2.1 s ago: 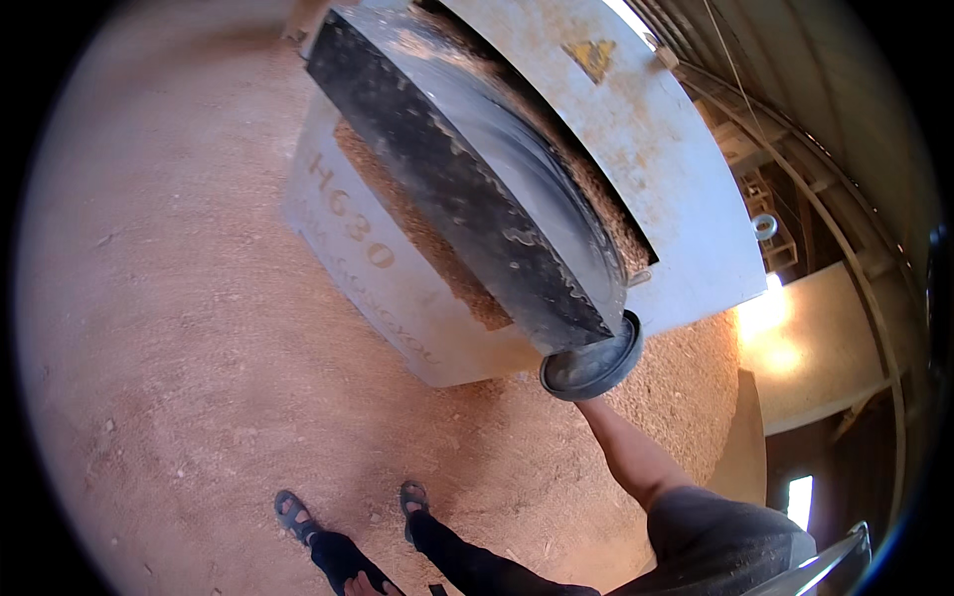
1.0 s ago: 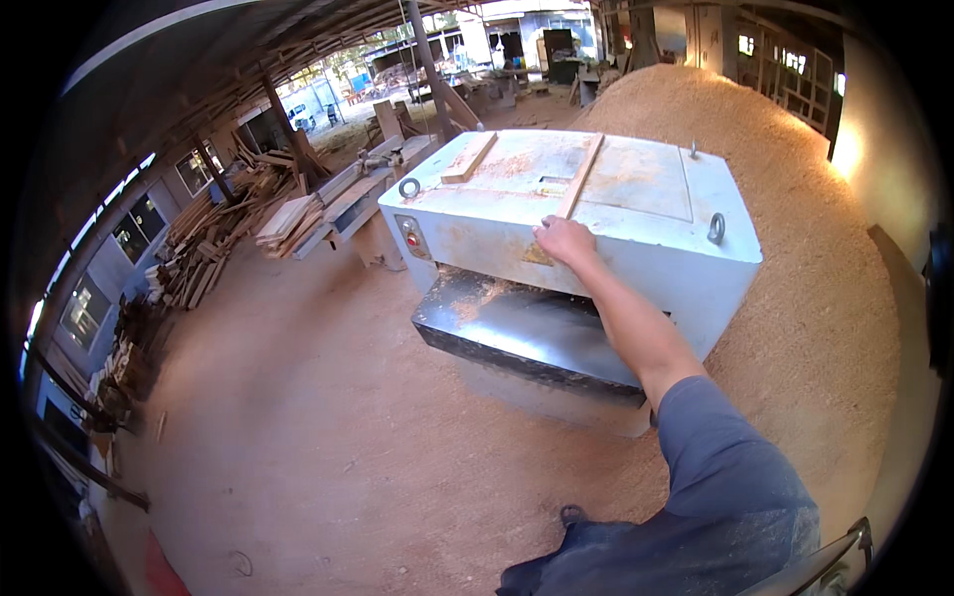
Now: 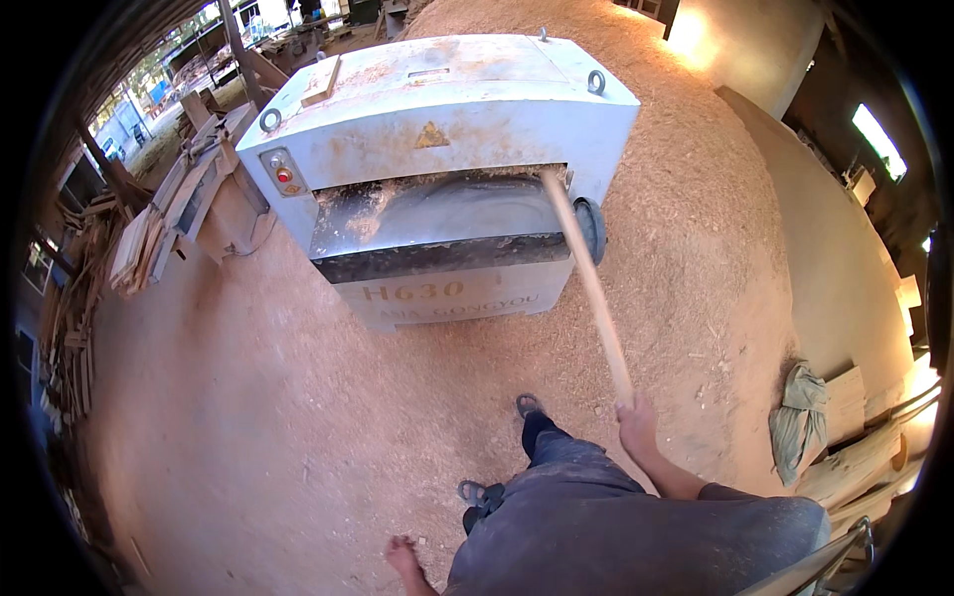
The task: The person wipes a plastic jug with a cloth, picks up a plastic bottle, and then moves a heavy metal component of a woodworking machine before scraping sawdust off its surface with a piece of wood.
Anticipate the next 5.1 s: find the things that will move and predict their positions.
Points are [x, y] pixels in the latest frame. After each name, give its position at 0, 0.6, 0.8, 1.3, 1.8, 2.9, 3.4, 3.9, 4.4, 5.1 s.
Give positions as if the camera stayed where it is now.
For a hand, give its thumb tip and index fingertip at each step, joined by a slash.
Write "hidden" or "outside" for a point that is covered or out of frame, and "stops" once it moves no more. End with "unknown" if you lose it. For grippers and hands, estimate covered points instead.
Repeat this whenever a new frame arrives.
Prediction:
long wooden stick: [590, 283] [531, 203] [456, 222] [509, 214] [403, 206] [394, 275] [548, 279] [586, 226] [522, 178] [430, 195]
left hand: [402, 540]/[404, 538] [428, 554]/[425, 551] [427, 548]/[418, 545] [465, 566]/[456, 566] [481, 561]/[473, 561] [480, 572]/[480, 570] [427, 547]/[426, 542] [454, 545]/[448, 541] [452, 555]/[446, 555] [451, 539]/[445, 539]
right hand: [619, 405]/[627, 392] [536, 252]/[543, 229] [506, 278]/[500, 248] [578, 268]/[568, 241] [442, 246]/[436, 224] [486, 346]/[464, 312] [615, 395]/[617, 361] [613, 300]/[622, 279] [516, 191]/[528, 188] [463, 226]/[464, 214]

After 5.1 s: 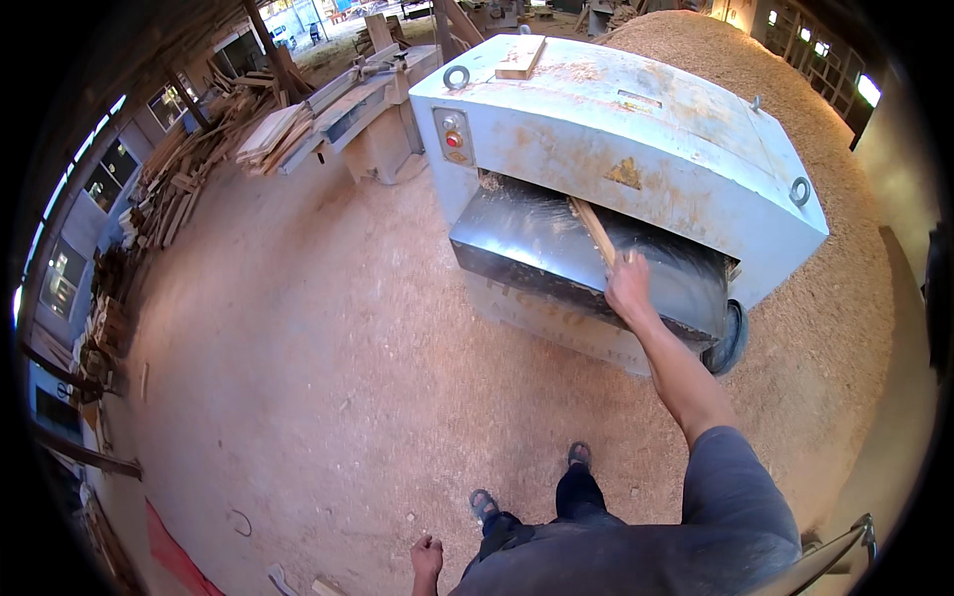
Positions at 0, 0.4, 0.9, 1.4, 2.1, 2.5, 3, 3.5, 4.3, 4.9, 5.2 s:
long wooden stick: [593, 228] [612, 271] [561, 258] [572, 324] [564, 266] [549, 266] [549, 214] [603, 208] [712, 412] [777, 261] [757, 155]
left hand: [436, 543]/[431, 539] [433, 547]/[427, 542] [446, 562]/[440, 557] [436, 524]/[433, 519] [462, 560]/[462, 557] [455, 524]/[452, 521] [454, 553]/[450, 548] [451, 563]/[446, 558] [419, 543]/[421, 540] [468, 544]/[463, 538] [521, 563]/[511, 556]
right hand: [613, 276]/[618, 264] [645, 364]/[654, 344] [610, 353]/[612, 340] [635, 475]/[639, 453] [633, 392]/[623, 367] [596, 388]/[590, 362] [540, 263]/[545, 249] [590, 221]/[596, 218] [670, 532]/[694, 509] [776, 400]/[783, 376] [799, 262]/[787, 250]

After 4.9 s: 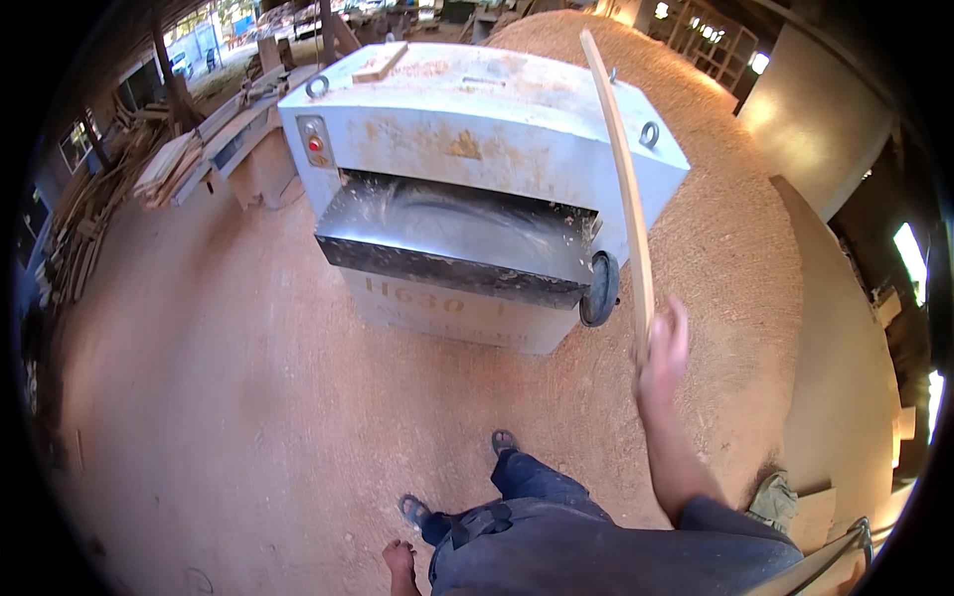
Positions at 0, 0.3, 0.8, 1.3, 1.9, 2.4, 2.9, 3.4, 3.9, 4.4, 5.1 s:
long wooden stick: [629, 194] [604, 109] [604, 109] hidden hidden hidden hidden hidden hidden hidden hidden
left hand: [405, 545]/[399, 541] [460, 553]/[450, 549] [537, 539]/[524, 538] [584, 507]/[562, 515] [583, 495]/[559, 500] [586, 494]/[562, 498] [584, 499]/[559, 505] [582, 497]/[559, 504] [577, 494]/[563, 503] [580, 499]/[557, 505] [585, 493]/[560, 501]
right hand: [655, 320]/[660, 297] [656, 192]/[642, 185] [601, 304]/[597, 292] [610, 294]/[604, 283] [600, 300]/[594, 286] [609, 283]/[602, 274] [603, 308]/[590, 293] [607, 289]/[599, 271] [614, 297]/[603, 280] [612, 286]/[606, 271] [608, 291]/[601, 278]

